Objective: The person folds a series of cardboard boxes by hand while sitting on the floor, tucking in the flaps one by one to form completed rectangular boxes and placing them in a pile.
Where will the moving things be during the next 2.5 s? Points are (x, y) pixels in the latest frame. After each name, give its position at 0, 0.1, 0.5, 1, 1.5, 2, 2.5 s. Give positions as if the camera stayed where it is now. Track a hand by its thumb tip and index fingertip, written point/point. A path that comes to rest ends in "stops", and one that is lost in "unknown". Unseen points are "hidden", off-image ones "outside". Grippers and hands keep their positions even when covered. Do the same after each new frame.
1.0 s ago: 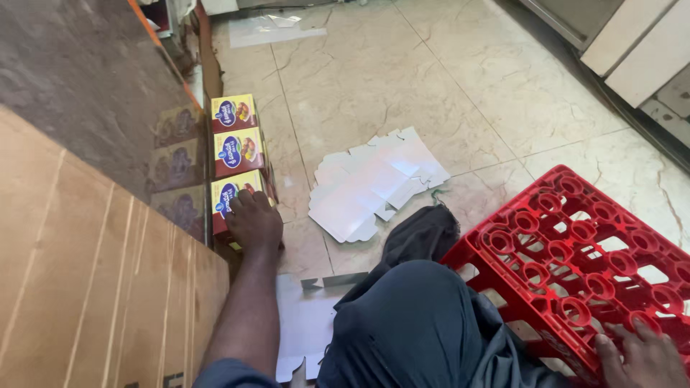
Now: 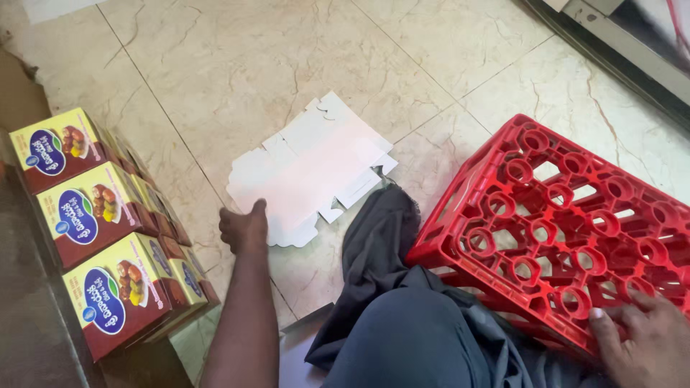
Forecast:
flat white cardboard box blank: (307, 169) (310, 167) (370, 149) (363, 118) (594, 236) (616, 238) (615, 243)
left hand: (267, 205)/(228, 206) (277, 197)/(244, 194) (337, 178)/(307, 162) (351, 120)/(341, 111) (621, 316)/(602, 305) (627, 300)/(578, 255) (586, 341)/(590, 310)
right hand: (594, 311)/(608, 308) (595, 313)/(609, 307) (583, 301)/(596, 297) (590, 317)/(606, 311) (686, 330)/outside (670, 346)/(676, 332) (646, 381)/(646, 338)

